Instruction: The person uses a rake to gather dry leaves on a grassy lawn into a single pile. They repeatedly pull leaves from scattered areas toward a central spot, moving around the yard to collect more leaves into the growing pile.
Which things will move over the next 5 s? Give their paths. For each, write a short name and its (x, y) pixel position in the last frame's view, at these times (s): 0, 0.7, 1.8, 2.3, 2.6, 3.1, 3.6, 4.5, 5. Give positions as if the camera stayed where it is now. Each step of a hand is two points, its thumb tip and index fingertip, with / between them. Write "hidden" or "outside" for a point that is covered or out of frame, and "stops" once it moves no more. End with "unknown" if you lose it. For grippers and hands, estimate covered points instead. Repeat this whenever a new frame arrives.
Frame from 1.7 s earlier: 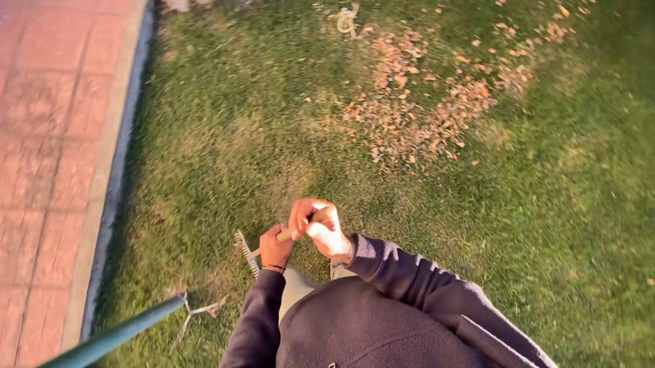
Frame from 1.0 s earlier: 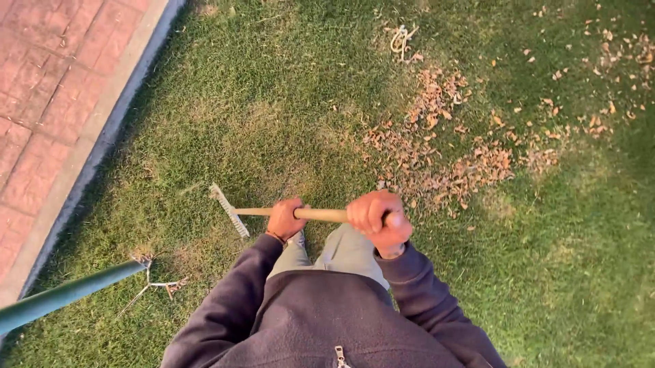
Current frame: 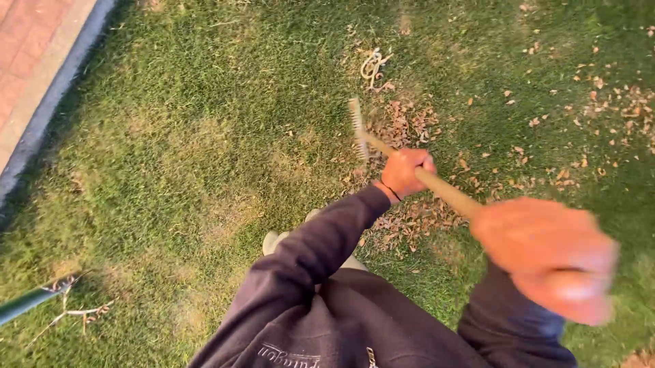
wooden-handled rake: (407, 167) (277, 142) (500, 5) (436, 34) outside outside outside outside outside
looped piece of pale rope: (370, 66) (370, 66) (370, 66) (370, 66) (370, 66) (370, 66) outside outside outside
left hand: (431, 171)/(426, 174) (304, 145)/(294, 151) (500, 51)/(489, 54) (423, 69)/(418, 74) outside/(497, 12) (423, 38)/(412, 45) outside outside outside/(439, 5)
right hand: (575, 288)/(527, 285) (409, 144)/(402, 157) outside outside outside outside outside outside outside

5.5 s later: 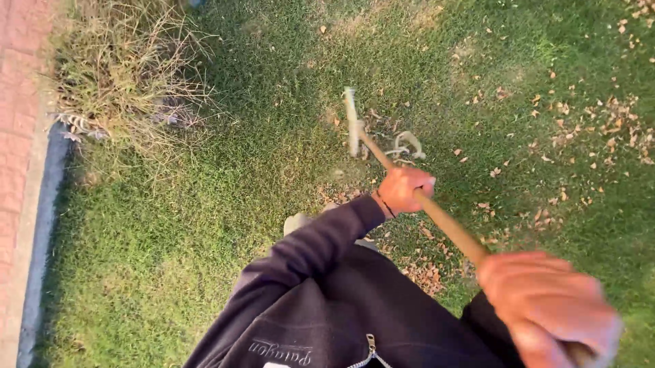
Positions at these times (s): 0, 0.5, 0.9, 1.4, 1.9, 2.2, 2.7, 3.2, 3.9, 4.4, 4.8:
wooden-handled rake: (406, 184) (305, 149) (351, 98) (351, 56) outside outside outside outside outside outside outside
hook-shaped piece of pale rope: (410, 143) (434, 122) stops
left hand: (435, 183)/(420, 194) (322, 159)/(317, 165) (381, 137)/(376, 136) (376, 93)/(363, 94) (372, 41)/(378, 33) (282, 20)/(275, 33) outside (266, 2)/(258, 5) outside outside (241, 13)/(231, 17)
right hand: (515, 334)/(521, 350) (375, 147)/(361, 166) (418, 141)/(417, 171) (448, 25)/(444, 7) outside outside outside outside outside outside outside

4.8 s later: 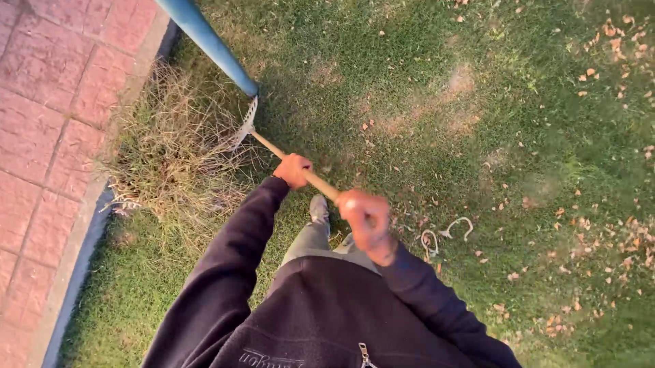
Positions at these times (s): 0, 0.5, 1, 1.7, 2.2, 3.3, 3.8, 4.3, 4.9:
wooden-handled rake: (294, 165) (406, 244) (331, 250) (278, 241) (367, 254) (307, 126) (362, 88) (370, 101) (410, 187)
short curved pale stick: hidden (258, 92) (258, 92) (258, 92) (258, 92) (258, 92) outside (357, 80) (357, 80)
left hand: (311, 172)/(302, 175) (420, 242)/(410, 244) (345, 240)/(338, 244) (298, 229)/(296, 233) (401, 255)/(395, 251) (325, 137)/(318, 144) (387, 138)/(384, 136) (370, 127)/(357, 132) (379, 191)/(375, 188)
right hand: (348, 201)/(347, 223) outside (410, 324)/(400, 327) (341, 276)/(327, 276) outside (395, 125)/(384, 147) (436, 70)/(437, 107) (431, 84)/(432, 120) (513, 262)/(494, 268)

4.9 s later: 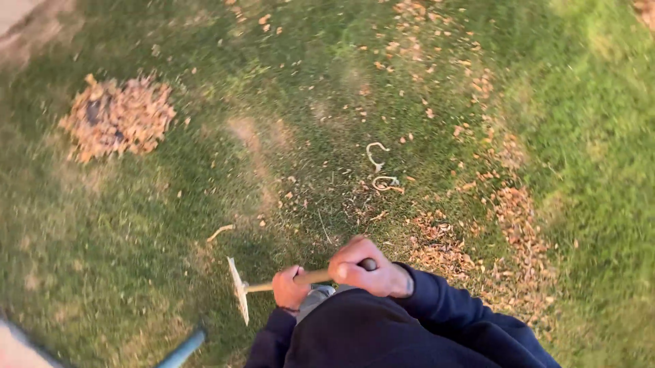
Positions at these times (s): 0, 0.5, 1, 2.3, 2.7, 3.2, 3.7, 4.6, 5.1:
wooden-handled rake: (291, 281) (376, 168) (436, 65) outside outside (532, 0) outside outside (645, 35)
left hand: (304, 275)/(302, 278) (366, 186)/(359, 188) (417, 115)/(410, 118) (421, 68)/(413, 64) (435, 45)/(431, 40) (476, 55)/(473, 52) (534, 51)/(536, 46) (584, 59)/(579, 53) (562, 68)/(565, 67)
right hand: (340, 274)/(346, 285) (458, 163)/(475, 177) (524, 61)/(532, 74) outside outside outside outside outside outside

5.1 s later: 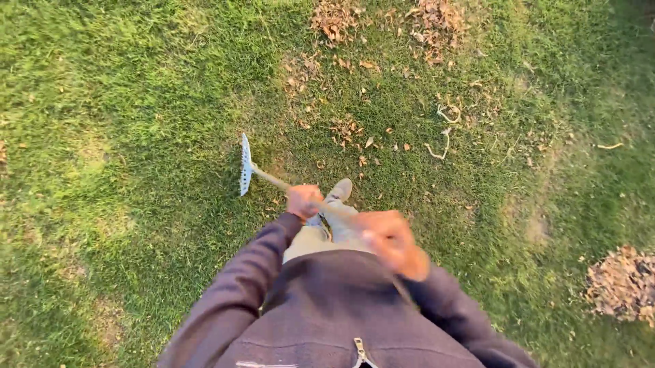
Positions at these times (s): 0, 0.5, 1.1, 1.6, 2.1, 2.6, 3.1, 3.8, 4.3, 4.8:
wooden-handled rake: (304, 195) (426, 182) (355, 135) (297, 102) (399, 87) (297, 32) (423, 26) (442, 92) (406, 13) outside
left hand: (325, 202)/(318, 202) (441, 215)/(432, 205) (371, 156)/(359, 164) (317, 139)/(308, 134) (405, 140)/(400, 134) (310, 74)/(305, 69) (417, 125)/(406, 112) (430, 129)/(414, 127) (400, 75)/(387, 69) (377, 18)/(364, 16)
right hand: (364, 239)/(381, 250) (566, 309)/(564, 328) (390, 168)/(394, 207) (360, 124)/(348, 150) (511, 72)/(495, 108) (351, 22)/(341, 46) outside (521, 70)/(497, 114) (531, 9)/(492, 38) outside

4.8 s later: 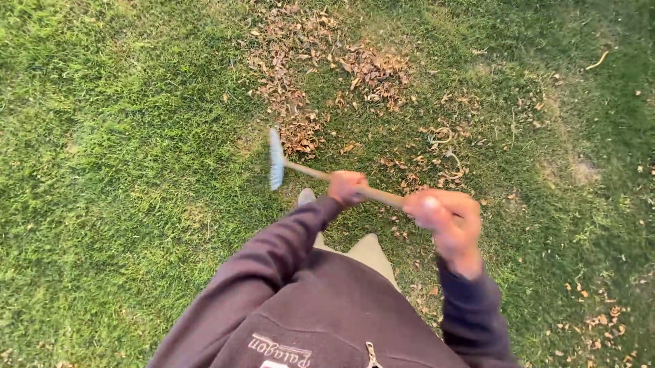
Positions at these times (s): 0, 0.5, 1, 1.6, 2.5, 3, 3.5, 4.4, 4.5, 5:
wooden-handled rake: (347, 185) (362, 155) (417, 123) (259, 88) (228, 45) outside outside outside outside outside
heap of dry brown leaves: (322, 72) (342, 49) (354, 40) (339, 36) (339, 36) outside outside outside outside outside
left hand: (364, 180)/(355, 189) (387, 177)/(380, 175) (430, 148)/(424, 149) (288, 110)/(277, 113) (270, 100)/(261, 90) (373, 72)/(360, 70) (262, 47)/(256, 44) (222, 14)/(211, 13) (228, 21)/(216, 21) (335, 35)/(319, 37)
right hand: (423, 204)/(423, 228) (482, 181)/(451, 183) (524, 113)/(522, 143) (311, 65)/(314, 98) (250, 17)/(249, 49) outside outside outside outside outside

